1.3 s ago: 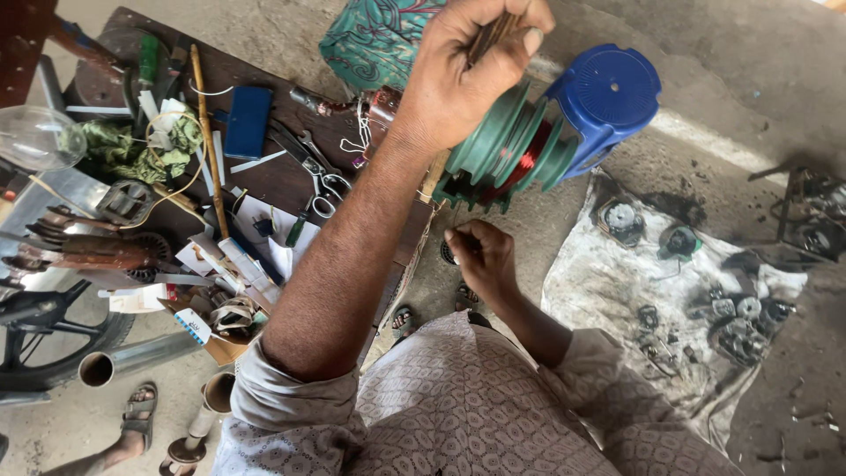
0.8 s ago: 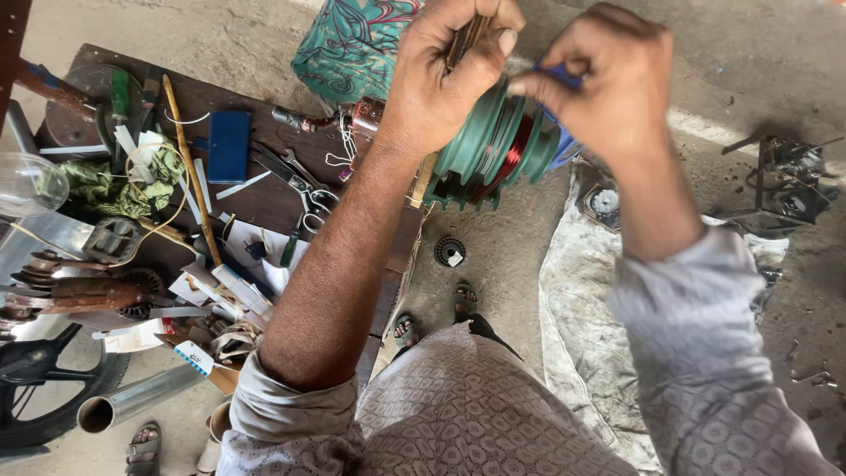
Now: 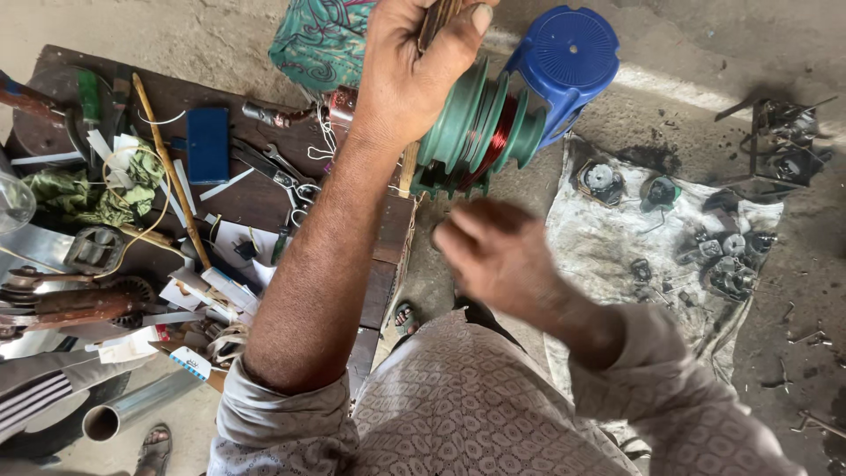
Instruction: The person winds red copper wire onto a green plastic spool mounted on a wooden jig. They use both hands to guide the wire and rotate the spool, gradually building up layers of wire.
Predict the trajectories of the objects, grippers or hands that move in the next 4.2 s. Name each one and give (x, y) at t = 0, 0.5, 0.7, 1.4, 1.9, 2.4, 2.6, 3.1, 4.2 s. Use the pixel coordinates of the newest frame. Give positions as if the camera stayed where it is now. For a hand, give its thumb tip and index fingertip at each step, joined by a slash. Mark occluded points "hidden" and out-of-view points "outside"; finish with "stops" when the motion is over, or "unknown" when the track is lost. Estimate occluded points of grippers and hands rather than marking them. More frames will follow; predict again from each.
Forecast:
left hand: (478, 19)/(471, 33) (477, 23)/(485, 11) (481, 19)/(470, 36) (477, 22)/(485, 10) (478, 20)/(480, 15) (477, 21)/(481, 18) (483, 19)/(472, 41) (479, 20)/(481, 12) (478, 22)/(463, 47)
right hand: (445, 227)/(457, 238) (476, 110)/(484, 115) (439, 201)/(446, 214) (477, 100)/(481, 113) (484, 183)/(494, 188) (449, 181)/(455, 193) (436, 227)/(444, 232) (478, 77)/(486, 83) (458, 221)/(484, 229)

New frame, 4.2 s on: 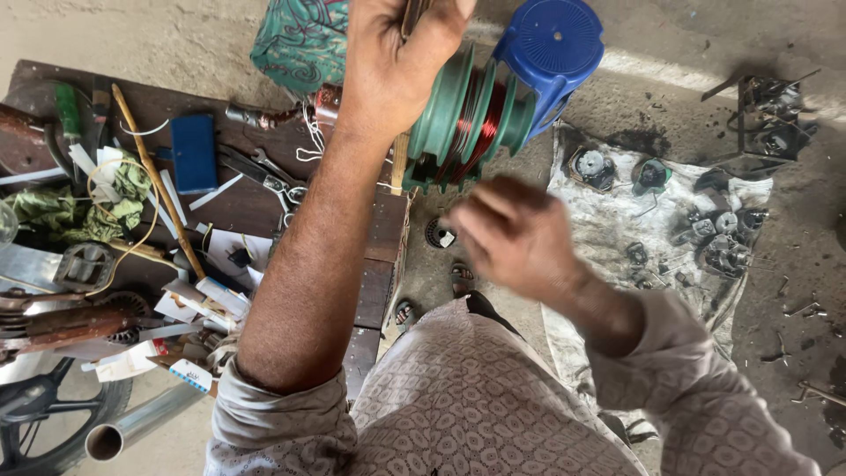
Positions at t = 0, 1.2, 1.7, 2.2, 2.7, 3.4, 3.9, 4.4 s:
left hand: (459, 6)/(445, 33) (458, 4)/outside (462, 2)/(448, 20) (464, 7)/outside (460, 8)/(461, 0) (459, 4)/outside (533, 347)/(526, 334) (537, 467)/(515, 471)
right hand: (451, 214)/(478, 220) (495, 16)/(527, 11) (422, 229)/(430, 237) (482, 41)/(501, 51) (443, 235)/(450, 245) (433, 194)/(436, 204) (475, 108)/(521, 93) (456, 153)/(471, 151)

